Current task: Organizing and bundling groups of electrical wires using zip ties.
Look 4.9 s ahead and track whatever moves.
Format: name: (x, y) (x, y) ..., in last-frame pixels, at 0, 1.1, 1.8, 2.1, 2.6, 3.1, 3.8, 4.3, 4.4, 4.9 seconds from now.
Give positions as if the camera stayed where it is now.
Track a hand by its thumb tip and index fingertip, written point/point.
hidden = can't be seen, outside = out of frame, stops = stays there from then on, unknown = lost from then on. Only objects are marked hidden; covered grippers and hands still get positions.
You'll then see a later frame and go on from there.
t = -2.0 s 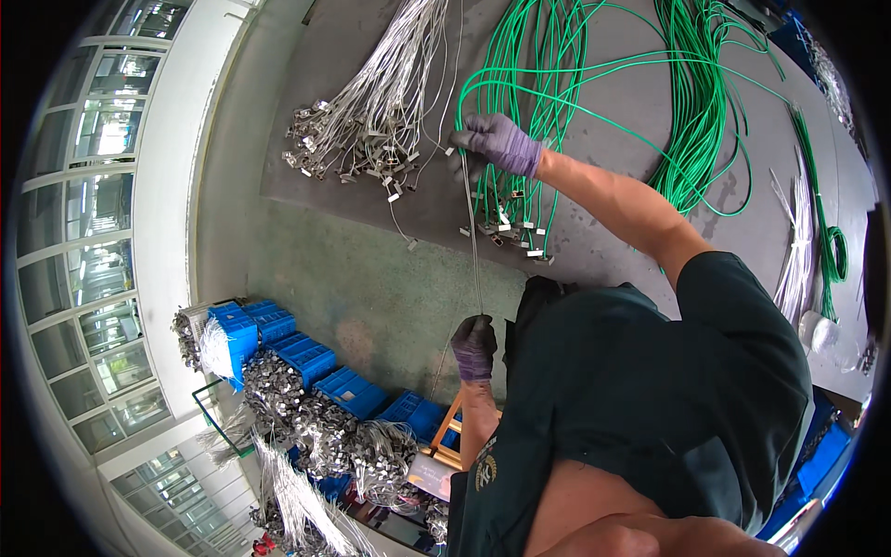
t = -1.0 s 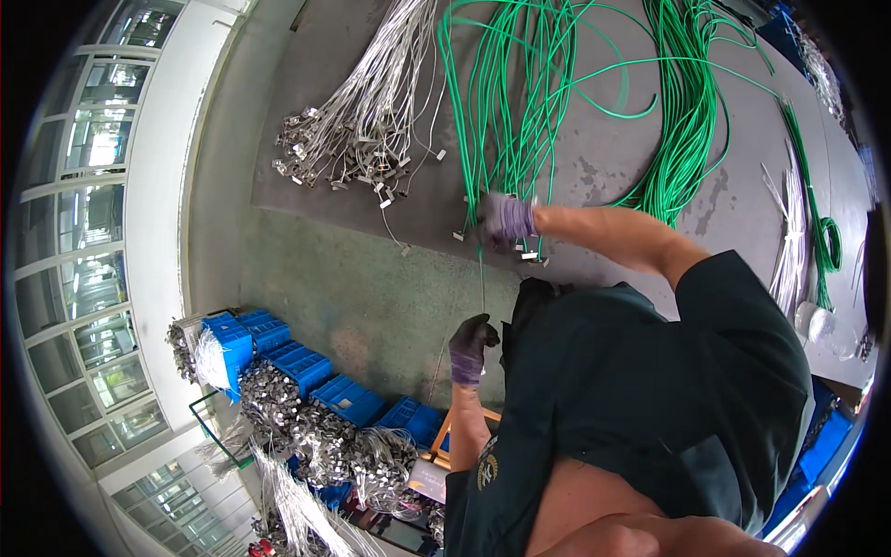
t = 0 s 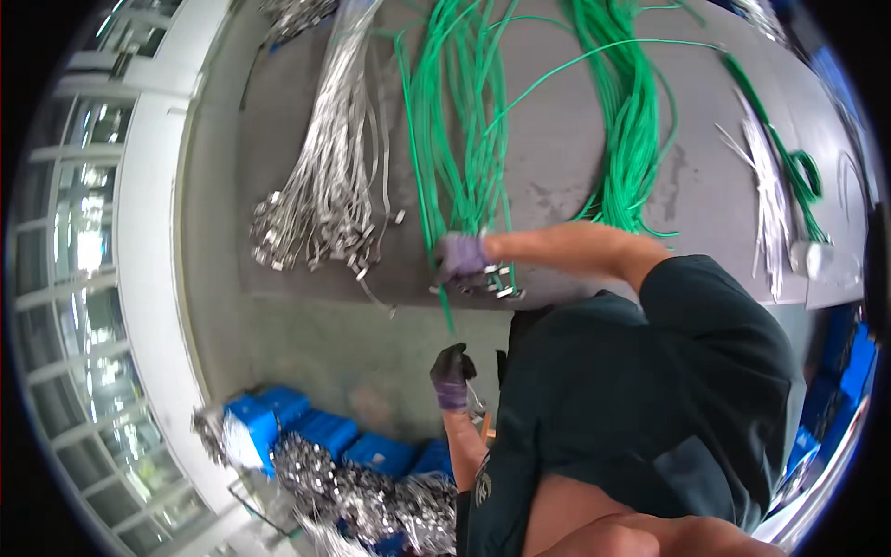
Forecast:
bundle of green cables with metal ends: (462, 97) (462, 97) (462, 97) (462, 97) (462, 97) (462, 97) (462, 97) (462, 97) (462, 97) (433, 135)
single green-sleeved cable: (415, 139) (418, 190) (419, 193) (421, 193) hidden hidden hidden hidden hidden hidden
left hand: (457, 354)/(462, 351) (451, 314)/(460, 316) (442, 312)/(441, 319) (430, 306)/(429, 320) (426, 319)/(427, 311) (410, 287)/(408, 278) (455, 297)/(453, 293) (408, 282)/(413, 278) (418, 268)/(414, 266) (437, 181)/(413, 186)
right hand: (436, 281)/(445, 274) (431, 234)/(447, 235) (424, 231)/(441, 231) (424, 244)/(432, 250) (416, 247)/(433, 250) (408, 248)/(422, 249) (423, 233)/(437, 233) (438, 277)/(452, 281) (446, 265)/(460, 268) (489, 186)/(497, 175)

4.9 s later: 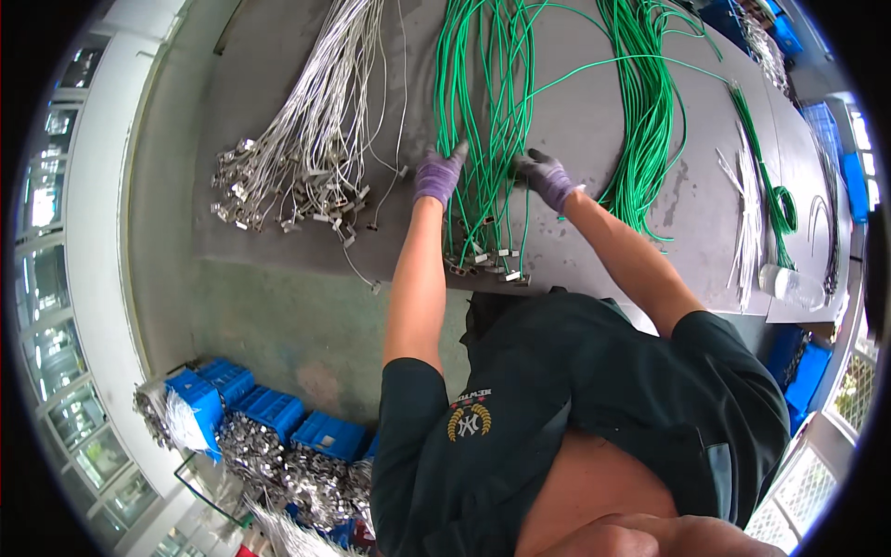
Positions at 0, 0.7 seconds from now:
bundle of green cables with metal ends: (484, 91) (463, 79)
left hand: (467, 140)/(431, 140) (462, 161)/(454, 163)
right hand: (518, 159)/(522, 150) (481, 130)/(481, 134)

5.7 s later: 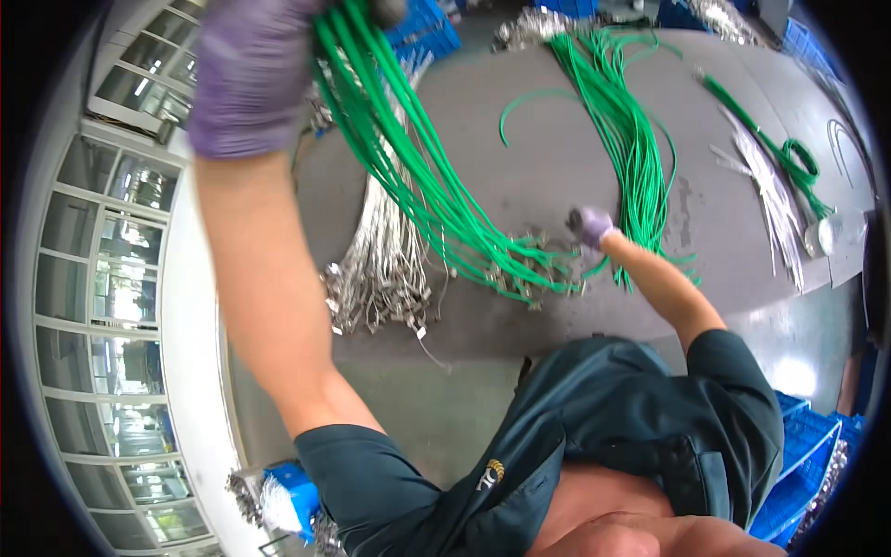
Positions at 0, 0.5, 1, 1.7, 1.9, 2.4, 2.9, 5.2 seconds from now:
bundle of green cables with metal ends: (365, 63) (388, 5) outside hidden hidden hidden hidden hidden
right hand: (550, 248)/(546, 239) outside unknown

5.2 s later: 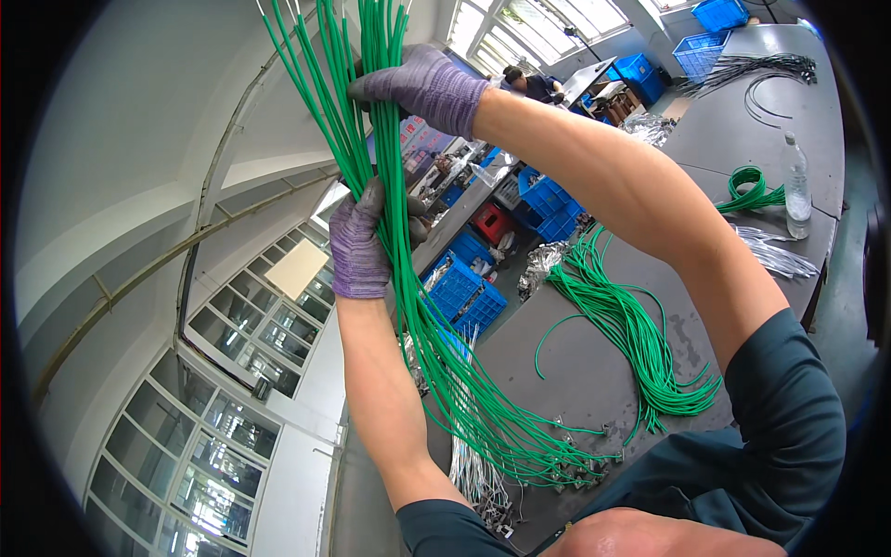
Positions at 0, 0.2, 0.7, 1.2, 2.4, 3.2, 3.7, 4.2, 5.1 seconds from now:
bundle of green cables with metal ends: (404, 278) (407, 276) (407, 275) (410, 277) (438, 310) (427, 331) (437, 310) (432, 295) (420, 275)
white tie strip: hidden hidden hidden hidden hidden hidden (755, 199) (515, 164) (386, 236)
left hand: (374, 183)/(399, 185) (374, 181)/(400, 185) (375, 181)/(403, 187) (381, 178)/(406, 184) (439, 251)/(437, 247) (408, 281)/(399, 276) (426, 257)/(414, 250) (452, 257)/(425, 240) (433, 217)/(422, 203)
right hand: (353, 89)/(363, 95) (349, 86)/(359, 94) (355, 94)/(359, 87) (351, 96)/(361, 91) (531, 137)/(535, 144) (748, 248)/(745, 238) (751, 205)/(755, 204) (568, 150)/(574, 153) (435, 171)/(440, 167)

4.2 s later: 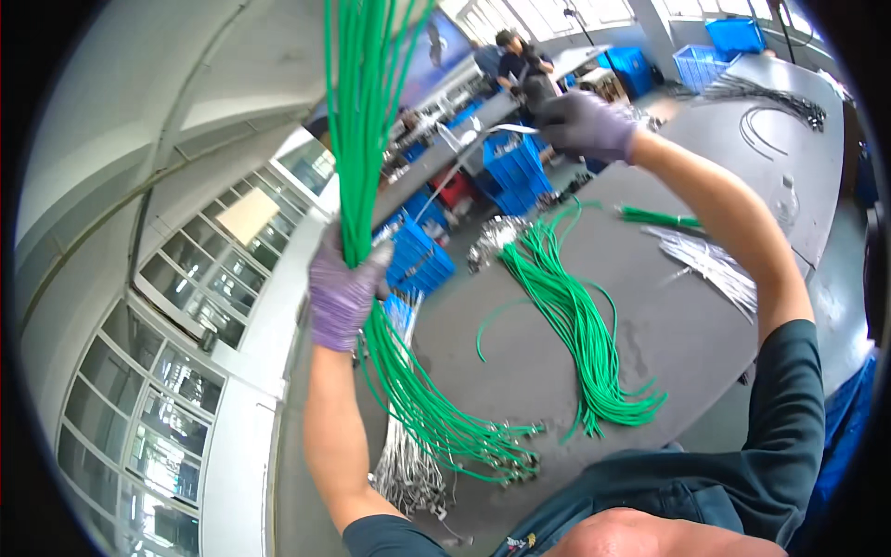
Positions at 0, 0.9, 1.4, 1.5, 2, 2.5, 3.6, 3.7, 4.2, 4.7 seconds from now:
bundle of green cables with metal ends: (365, 285) (352, 264) (347, 295) (337, 304) (325, 326) (324, 333) (310, 339) (309, 339) (283, 359) (293, 366)
white tie strip: (480, 139) (310, 226) (338, 175) (326, 188) (291, 205) (248, 218) (275, 213) (273, 210) (247, 258) (263, 255)
left hand: (390, 245)/(364, 220) (371, 200)/(362, 181) (308, 180)/(323, 190) (265, 185)/(302, 191) (275, 189)/(281, 176) (252, 212)/(259, 195) (244, 235)/(251, 235) (213, 235)/(241, 224) (176, 268)/(206, 250) (213, 249)/(242, 254)
right hand: (545, 134)/(552, 138) (373, 153)/(381, 147) (245, 137)/(240, 120) (238, 142)/(245, 128) (212, 199)/(171, 186) (268, 224)/(252, 200) (307, 152)/(304, 137) (323, 152)/(309, 143) (282, 213)/(262, 204) (257, 248)/(264, 221)

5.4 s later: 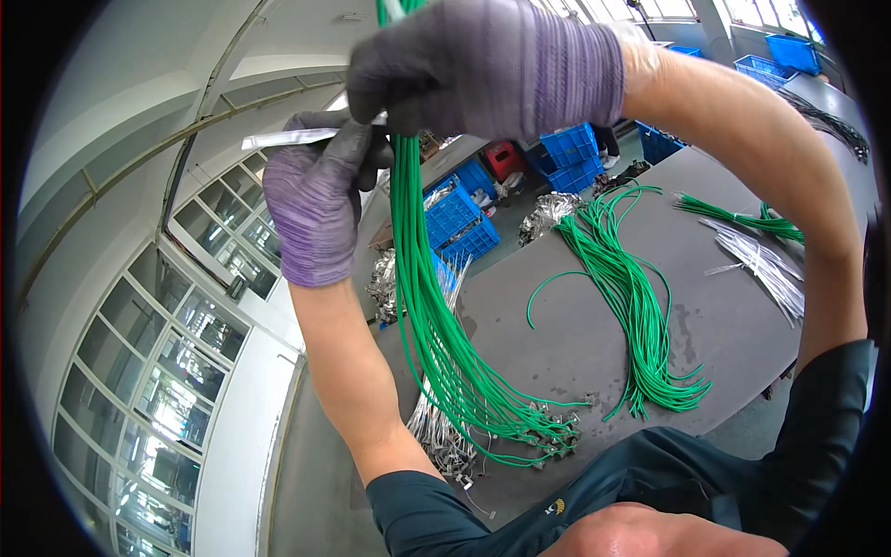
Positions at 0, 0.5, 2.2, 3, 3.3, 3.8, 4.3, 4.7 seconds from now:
bundle of green cables with metal ends: (414, 265) (406, 267) (500, 309) (571, 384) (581, 385) (547, 383) (666, 260) (713, 106)
white tie strip: (355, 132) (388, 125) hidden hidden hidden (504, 325) (620, 177) (645, 87)
left hand: (365, 126)/(355, 117) (380, 116)/(343, 105) (508, 406)/(509, 403) (599, 406)/(598, 399) (592, 401)/(592, 398) (574, 402)/(572, 395) (699, 309)/(678, 276) (690, 320)/(680, 305)
right hand: (393, 123)/(386, 108) (411, 95)/(409, 87) (677, 310)/(667, 309) (562, 297)/(561, 297) (556, 327)/(558, 328) (524, 358)/(537, 362) (659, 269)/(665, 268) (715, 125)/(718, 122)

